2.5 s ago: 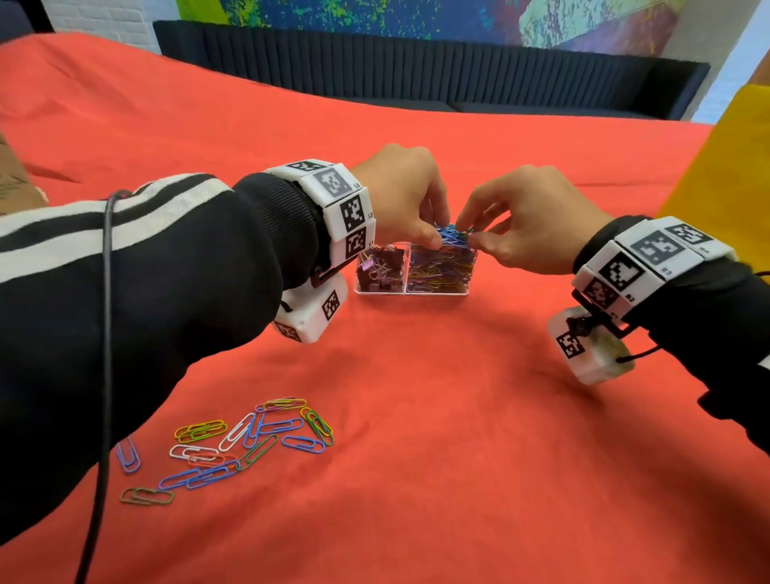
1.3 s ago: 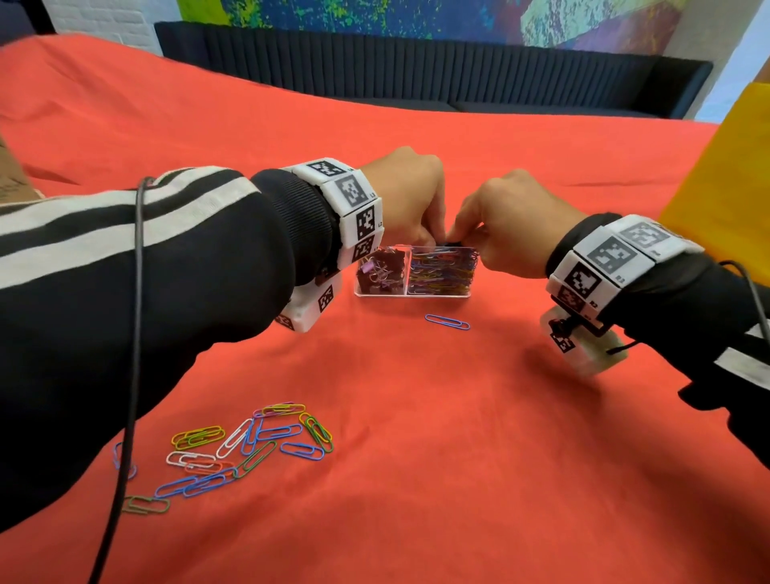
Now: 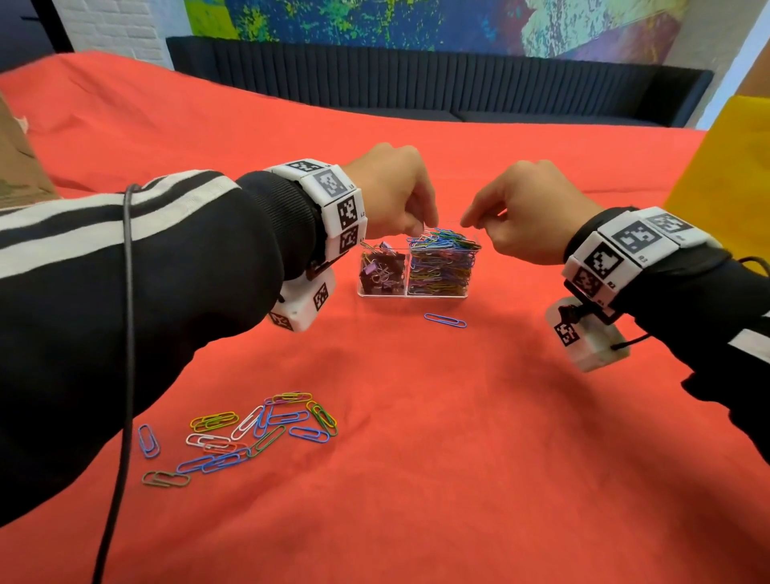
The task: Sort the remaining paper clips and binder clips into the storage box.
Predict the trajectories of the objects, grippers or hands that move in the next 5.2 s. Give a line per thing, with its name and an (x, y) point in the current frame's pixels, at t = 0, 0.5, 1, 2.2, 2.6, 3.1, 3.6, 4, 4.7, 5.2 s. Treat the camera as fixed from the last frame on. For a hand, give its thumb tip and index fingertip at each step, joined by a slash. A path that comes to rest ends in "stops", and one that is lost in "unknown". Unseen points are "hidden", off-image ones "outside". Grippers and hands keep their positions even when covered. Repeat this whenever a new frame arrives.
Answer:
blue paper clip: (445, 320) (444, 319) (339, 371) hidden hidden hidden hidden hidden hidden hidden
bunch of blue, yellow and green paper clips: (192, 449) (192, 449) (210, 439) (244, 402) (253, 402) (314, 312) (451, 218) hidden hidden hidden
small bunch of colored paper clips: (289, 406) (289, 406) (289, 406) (386, 298) (452, 220) (465, 231) hidden hidden hidden hidden
left hand: (418, 230)/(435, 222) (359, 322)/(356, 310) (192, 480)/(208, 432) (265, 430)/(273, 386) (245, 404)/(263, 393) (304, 321)/(315, 320) (441, 220)/(455, 217) (428, 223)/(440, 213) (415, 228)/(425, 220) (408, 233)/(420, 224)
right hand: (496, 216)/(460, 225) (455, 329)/(433, 326) (356, 369)/(340, 371) (394, 308)/(375, 305) (468, 219)/(447, 219) (475, 225)/(457, 220) (484, 244)/(458, 225) (487, 241)/(470, 225) (474, 228)/(460, 224) (486, 231)/(468, 228)

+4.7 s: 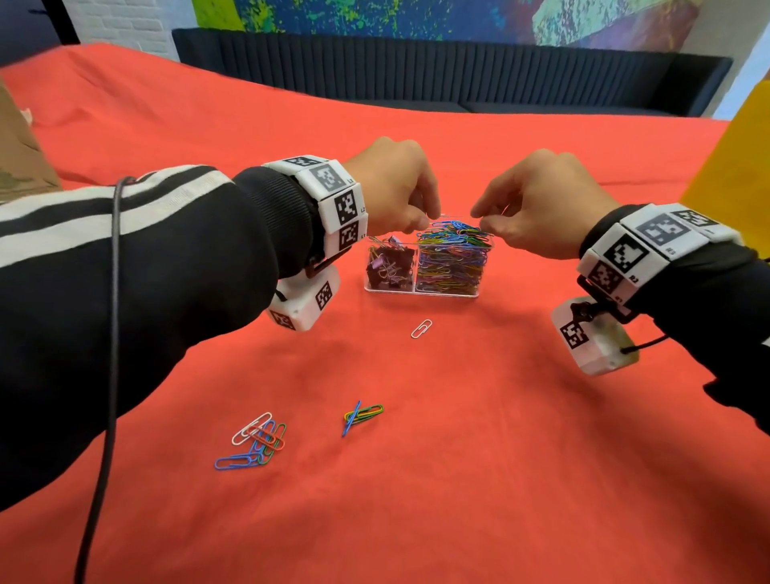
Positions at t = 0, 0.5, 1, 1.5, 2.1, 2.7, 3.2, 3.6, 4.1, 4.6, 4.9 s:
left hand: (424, 222)/(434, 214) (417, 227)/(429, 218) (424, 236)/(429, 223) (429, 236)/(437, 229) (422, 223)/(428, 215) (415, 229)/(429, 224) (426, 222)/(432, 218) (466, 195)/(473, 190) (459, 193)/(450, 187) (414, 334)/(412, 328) (390, 323)/(371, 316)
right hand: (485, 222)/(471, 218) (498, 224)/(479, 222) (501, 231)/(473, 232) (506, 228)/(473, 231) (500, 231)/(480, 233) (506, 227)/(487, 228) (501, 229)/(483, 232) (482, 197)/(479, 187) (480, 215)/(472, 214) (468, 261)/(448, 264) (431, 333)/(407, 334)

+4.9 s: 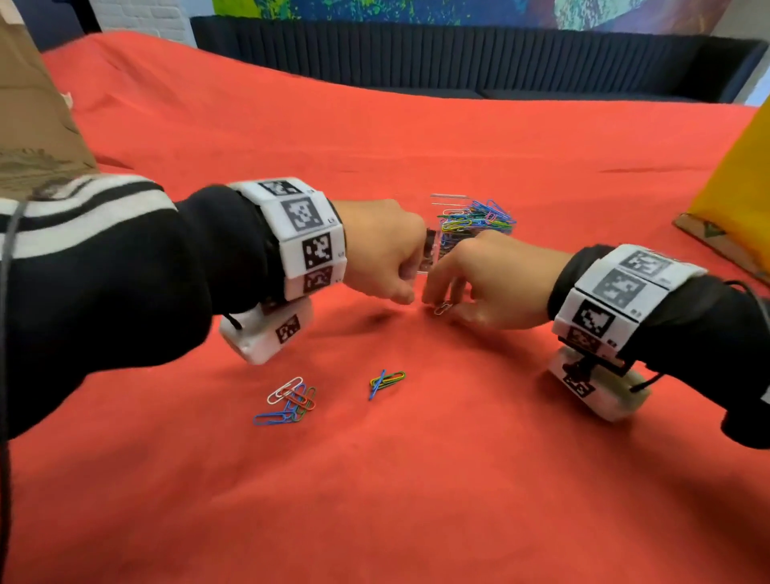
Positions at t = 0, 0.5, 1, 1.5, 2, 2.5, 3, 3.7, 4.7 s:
bunch of blue, white and green paper clips: (286, 402) (302, 396) (328, 373) (341, 410) (345, 403) (416, 244) (483, 199) hidden hidden
bunch of yellow, green and blue paper clips: (385, 383) (385, 383) (408, 369) (494, 186) (490, 205) hidden hidden hidden hidden
white paper clip: (443, 308) (407, 361) hidden hidden hidden hidden hidden hidden hidden
red paper clip: (300, 400) (302, 401) (330, 411) (330, 411) (330, 411) (330, 411) (330, 411) (330, 411) (349, 318)
left hand: (411, 298)/(392, 291) (294, 414)/(311, 381) (321, 367)/(332, 363) (355, 409)/(351, 382) (331, 409)/(343, 397) (410, 255)/(412, 253) (474, 203)/(473, 198) (456, 211)/(461, 205) (382, 303)/(382, 308)
right hand: (450, 309)/(427, 310) (411, 359)/(380, 359) (423, 375)/(407, 370) (502, 186)/(492, 182) (504, 200)/(485, 194) (499, 191)/(483, 191) (518, 194)/(485, 198) (503, 198)/(486, 200) (480, 185)/(468, 188)

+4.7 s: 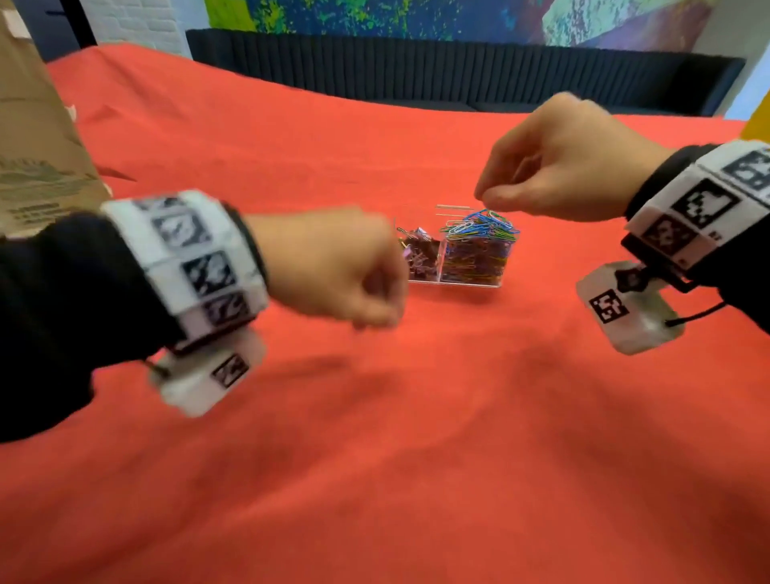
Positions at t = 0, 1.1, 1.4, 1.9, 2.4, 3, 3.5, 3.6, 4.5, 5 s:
left hand: (395, 313)/(394, 318) (452, 218)/(459, 212) (458, 224)/(466, 218) (444, 211)/(450, 206) (453, 223)/(459, 216) (457, 220)/(470, 218) (440, 211)/(447, 209) (447, 211)/(447, 207) (470, 238)/(476, 229) (461, 210)/(473, 204)
right hand: (489, 196)/(477, 200) (512, 210)/(499, 208) (500, 219)/(486, 217) (511, 213)/(500, 209) (483, 252)/(471, 221) (497, 212)/(489, 215) (528, 206)/(524, 201) (528, 217)/(523, 213) (497, 230)/(483, 231) (507, 218)/(482, 216)

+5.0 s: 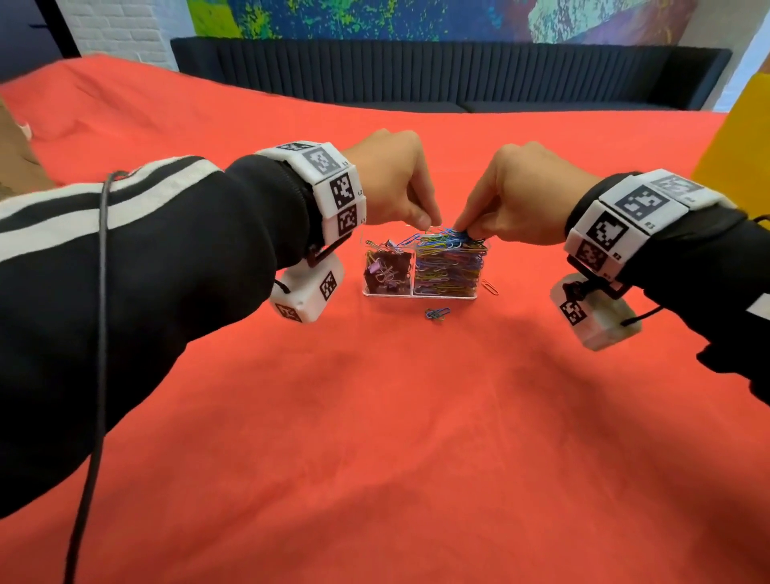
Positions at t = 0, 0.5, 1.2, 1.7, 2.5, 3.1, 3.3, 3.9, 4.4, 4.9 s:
red paper clip: (490, 288) (490, 288) (490, 288) (490, 288) (490, 288) (501, 268) (490, 212) hidden hidden hidden
left hand: (429, 222)/(441, 214) (408, 229)/(409, 223) (389, 238)/(391, 238) (409, 246)/(411, 240) (450, 211)/(441, 211) (434, 290)/(423, 283) (417, 278)/(399, 274) (411, 234)/(407, 229) (418, 244)/(409, 235) (416, 257)/(407, 239)
right hand: (476, 228)/(451, 226) (441, 215)/(429, 215) (405, 235)/(397, 236) (448, 210)/(448, 215) (502, 281)/(501, 279) (504, 266)/(501, 262) (499, 215)/(493, 209) (459, 208)/(447, 207) (456, 271)/(446, 276) (430, 315)/(423, 314)

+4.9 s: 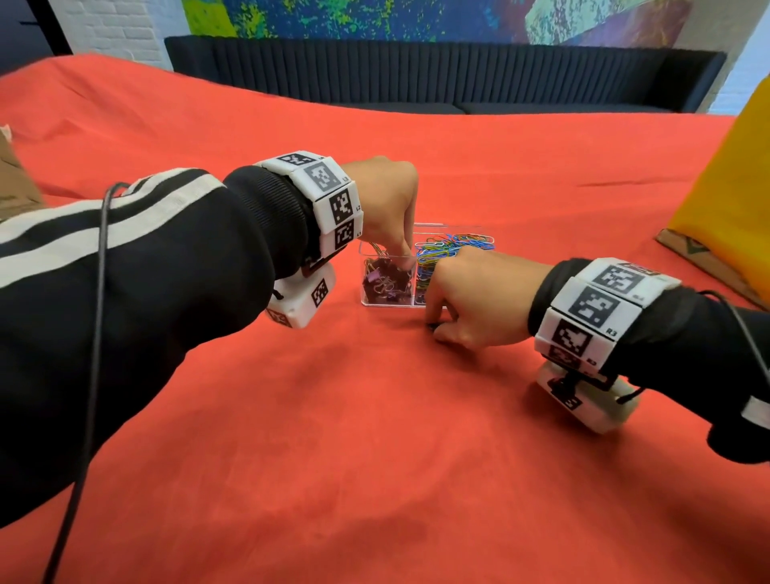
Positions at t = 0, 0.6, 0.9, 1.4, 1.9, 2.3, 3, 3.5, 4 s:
small tangle of blue and green paper clips: (433, 326) (434, 326) (435, 329) (445, 332) (468, 248) (461, 232) hidden hidden hidden
light purple paper clip: hidden hidden hidden hidden hidden hidden (500, 291) (499, 296) (483, 213)
left hand: (418, 266)/(408, 247) (422, 270)/(400, 248) (415, 251)/(393, 243) (454, 226)/(447, 214) (456, 227)/(453, 215) (423, 224)/(414, 221) (429, 224)/(431, 224) (459, 225)/(465, 221) (414, 215)/(422, 215)
right hand: (432, 328)/(425, 327) (437, 329)/(433, 326) (440, 329)/(435, 329) (446, 332)/(450, 336) (476, 243)/(476, 249) (461, 224)/(462, 224) (502, 219)/(487, 219) (508, 298)/(497, 296) (484, 215)/(475, 208)

